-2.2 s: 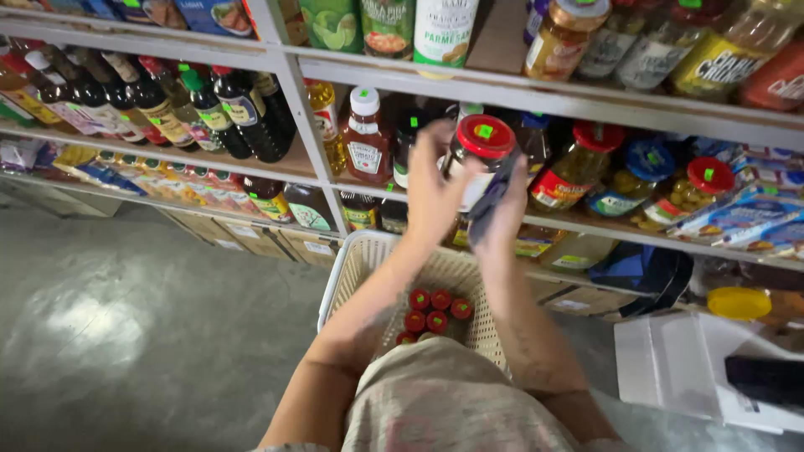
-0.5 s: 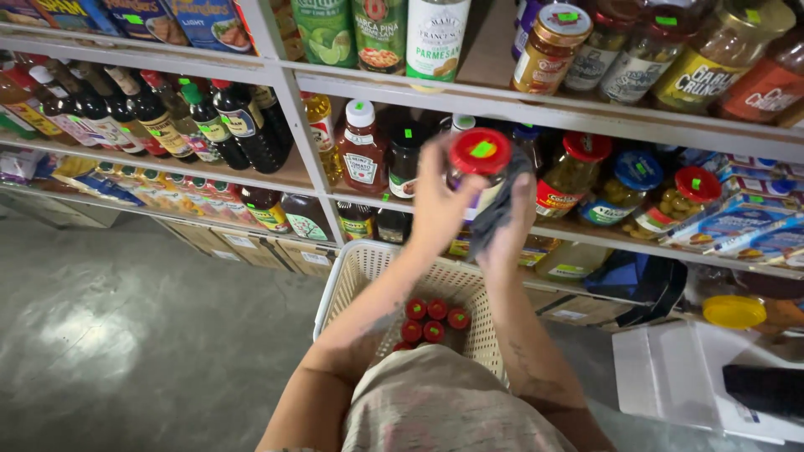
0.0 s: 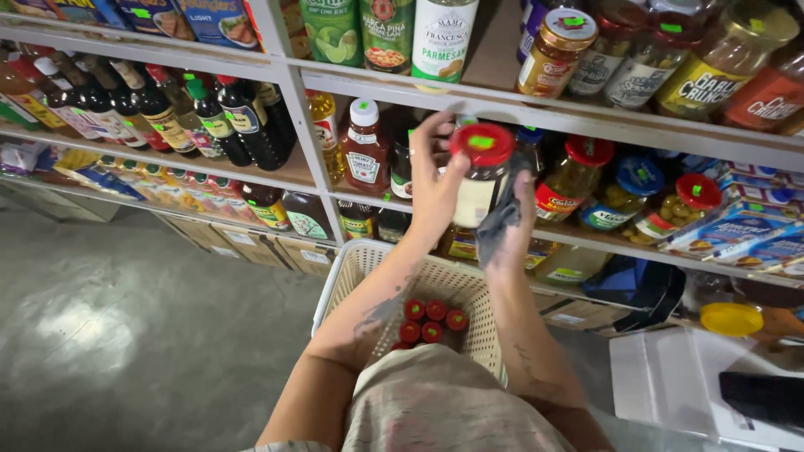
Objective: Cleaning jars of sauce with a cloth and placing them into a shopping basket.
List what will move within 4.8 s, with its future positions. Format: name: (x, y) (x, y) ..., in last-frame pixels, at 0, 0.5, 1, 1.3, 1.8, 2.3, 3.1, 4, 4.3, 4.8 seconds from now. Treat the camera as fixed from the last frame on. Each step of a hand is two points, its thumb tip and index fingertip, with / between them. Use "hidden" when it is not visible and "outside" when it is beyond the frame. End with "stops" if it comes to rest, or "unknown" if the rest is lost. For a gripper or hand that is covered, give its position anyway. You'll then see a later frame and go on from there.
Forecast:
red-lidded hoisin sauce jar with purple label: (479, 173) (473, 172) (470, 179) (457, 158) (492, 155) (527, 48) (527, 16) (521, 15) (517, 8) outside
dark grey cleaning cloth: (502, 216) (504, 207) (503, 180) (483, 213) (494, 206) (524, 120) (527, 97) (511, 130) (512, 146) (508, 156)
left hand: (468, 152)/(445, 113) (452, 173)/(470, 138) (471, 168)/(468, 136) (420, 133)/(438, 123) (507, 178)/(482, 103) (537, 103)/(503, 0) (525, 64)/outside (496, 91)/(498, 36) (501, 81)/(500, 39) (519, 51)/(493, 30)
right hand: (523, 174)/(507, 152) (523, 167)/(496, 146) (509, 150)/(507, 117) (519, 185)/(489, 167) (450, 193)/(525, 150) (510, 98)/(569, 72) (514, 72)/(554, 43) (506, 115)/(521, 60) (494, 131)/(505, 79) (487, 132)/(501, 71)

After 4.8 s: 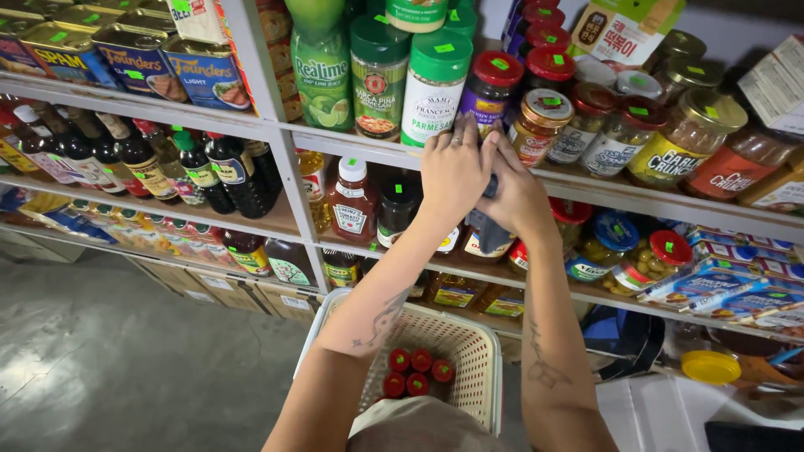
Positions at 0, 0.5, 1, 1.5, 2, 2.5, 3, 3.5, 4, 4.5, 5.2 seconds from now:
red-lidded hoisin sauce jar with purple label: (486, 92) (490, 91) hidden hidden hidden hidden (508, 119) stops
red-lidded hoisin sauce jar with purple label: (394, 387) (394, 387) (396, 407) (396, 416) (401, 394) (409, 359) (454, 260) (477, 248) (476, 239) (478, 248) (491, 229)
dark grey cleaning cloth: (487, 221) (487, 224) (444, 357) (409, 383) (416, 377) (428, 368) (464, 310) (505, 274) (496, 275) (493, 266) (494, 277)
left hand: (495, 136)/(472, 116) (493, 135)/(473, 115) (443, 315)/(443, 286) (396, 372)/(399, 388) (392, 373)/(384, 386) (417, 378)/(405, 323) (461, 257)/(450, 232) (485, 232)/(474, 212) (486, 224)/(474, 201) (487, 231)/(474, 206) (506, 243)/(475, 187)
right hand: (468, 199)/(480, 147) (465, 197)/(479, 143) (442, 329)/(442, 320) (410, 396)/(407, 372) (406, 392)/(405, 386) (415, 378)/(404, 334) (492, 255)/(502, 220) (505, 243)/(507, 212) (517, 229)/(488, 212) (521, 242)/(518, 203) (529, 232)/(509, 222)

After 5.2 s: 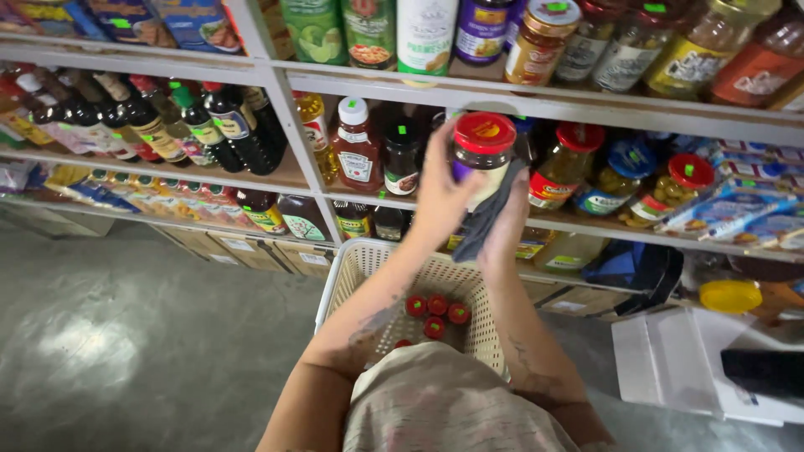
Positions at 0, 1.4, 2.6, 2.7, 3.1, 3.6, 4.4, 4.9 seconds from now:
red-lidded hoisin sauce jar with purple label: (481, 161) (475, 187) (477, 191) (482, 195) (473, 168) (473, 171) (474, 193) (460, 194)
dark grey cleaning cloth: (489, 213) (480, 232) (485, 242) (505, 227) (473, 222) (482, 224) (494, 222) (488, 242)
left hand: (495, 173)/(463, 116) (490, 175)/(477, 144) (479, 177)/(470, 151) (482, 186)/(474, 149) (497, 165)/(469, 133) (500, 172)/(472, 139) (488, 181)/(469, 152) (446, 171)/(445, 150)
right hand: (524, 162)/(503, 153) (503, 200)/(529, 137) (509, 186)/(516, 134) (537, 152)/(503, 138) (488, 181)/(512, 142) (512, 180)/(522, 149) (513, 171)/(515, 127) (504, 174)/(485, 160)

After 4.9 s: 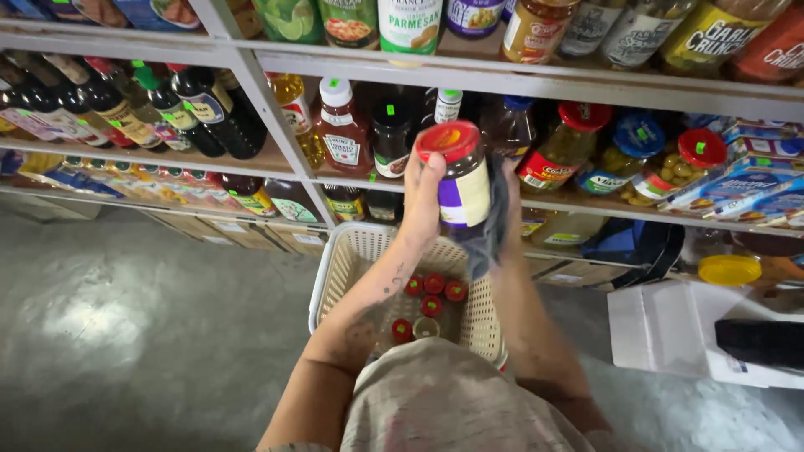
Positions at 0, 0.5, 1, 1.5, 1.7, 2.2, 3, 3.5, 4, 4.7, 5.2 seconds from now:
red-lidded hoisin sauce jar with purple label: (457, 177) (458, 188) (454, 167) (449, 170) (452, 168) (462, 179) (471, 186) (462, 164) (474, 161) (448, 143) (447, 151)
dark grey cleaning cloth: (487, 226) (477, 220) (472, 192) (485, 196) (498, 183) (491, 210) (524, 190) (488, 198) (495, 221) (485, 180) (452, 207)
left hand: (442, 153)/(441, 131) (465, 177)/(456, 154) (472, 162)/(453, 143) (404, 130)/(454, 137) (405, 132)/(452, 145) (456, 150)/(457, 132) (502, 195)/(477, 141) (456, 129)/(454, 114) (461, 141)/(465, 108) (413, 115)/(435, 118) (466, 143)/(455, 129)
right hand: (503, 155)/(484, 141) (487, 175)/(501, 133) (449, 191)/(491, 145) (456, 230)/(483, 190) (522, 172)/(527, 148) (512, 155)/(478, 149) (580, 140)/(531, 170) (480, 178)/(484, 136) (515, 148)/(499, 142) (484, 169)/(517, 138) (456, 160)/(467, 108)

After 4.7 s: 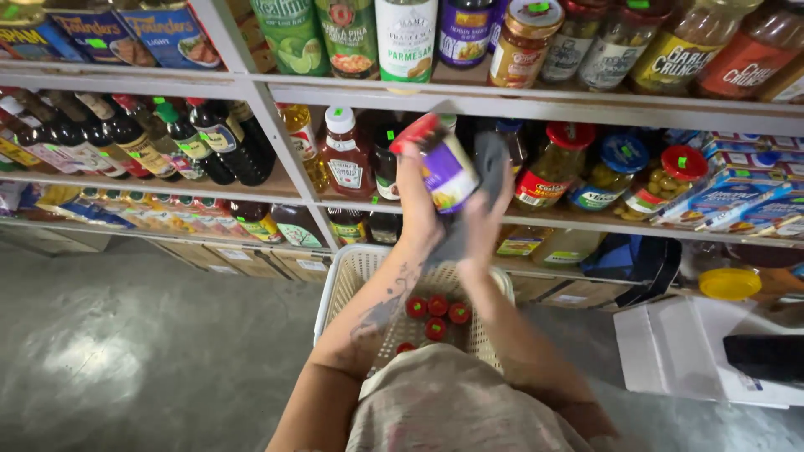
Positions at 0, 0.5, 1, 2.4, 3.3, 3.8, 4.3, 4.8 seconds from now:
red-lidded hoisin sauce jar with purple label: (437, 164) (436, 172) (442, 167) (452, 163) (463, 179) (467, 189) (457, 163) (463, 166)
dark grey cleaning cloth: (475, 198) (443, 225) (452, 217) (468, 213) (477, 237) (498, 220) (467, 203) (482, 211)
left hand: (403, 140)/(424, 141) (454, 164)/(444, 151) (458, 159)/(447, 138) (467, 167)/(443, 138) (449, 159)/(440, 122) (476, 174)/(459, 145) (480, 164)/(454, 139) (486, 165)/(457, 137)
right hand: (473, 188)/(503, 158) (444, 180)/(452, 131) (462, 175)/(482, 132) (485, 172)/(498, 140) (502, 164)/(482, 158) (517, 137)/(482, 130) (480, 174)/(501, 134) (511, 165)/(484, 165)

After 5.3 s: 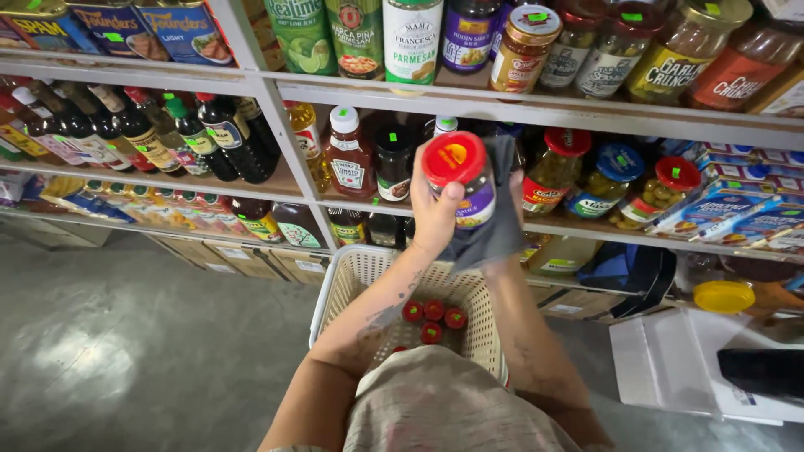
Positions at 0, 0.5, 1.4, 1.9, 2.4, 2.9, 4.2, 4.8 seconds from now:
red-lidded hoisin sauce jar with purple label: (462, 182) (486, 153) (480, 38) (474, 36) (471, 32) (473, 27) outside outside
dark grey cleaning cloth: (496, 223) (492, 238) (476, 130) (472, 131) (471, 125) (473, 135) (480, 142) (478, 140)
left hand: (459, 188)/(446, 141) (509, 197)/(484, 103) (482, 71)/(446, 24) (458, 72)/(439, 36) (456, 83)/(444, 51) (459, 82)/(449, 51) (475, 45)/(451, 38) (475, 32)/(460, 63)
right hand: (527, 171)/(488, 161) (463, 183)/(482, 170) (470, 79)/(517, 38) (463, 86)/(506, 47) (460, 82)/(488, 80) (469, 77)/(490, 71) (484, 79)/(489, 52) (485, 81)/(488, 76)

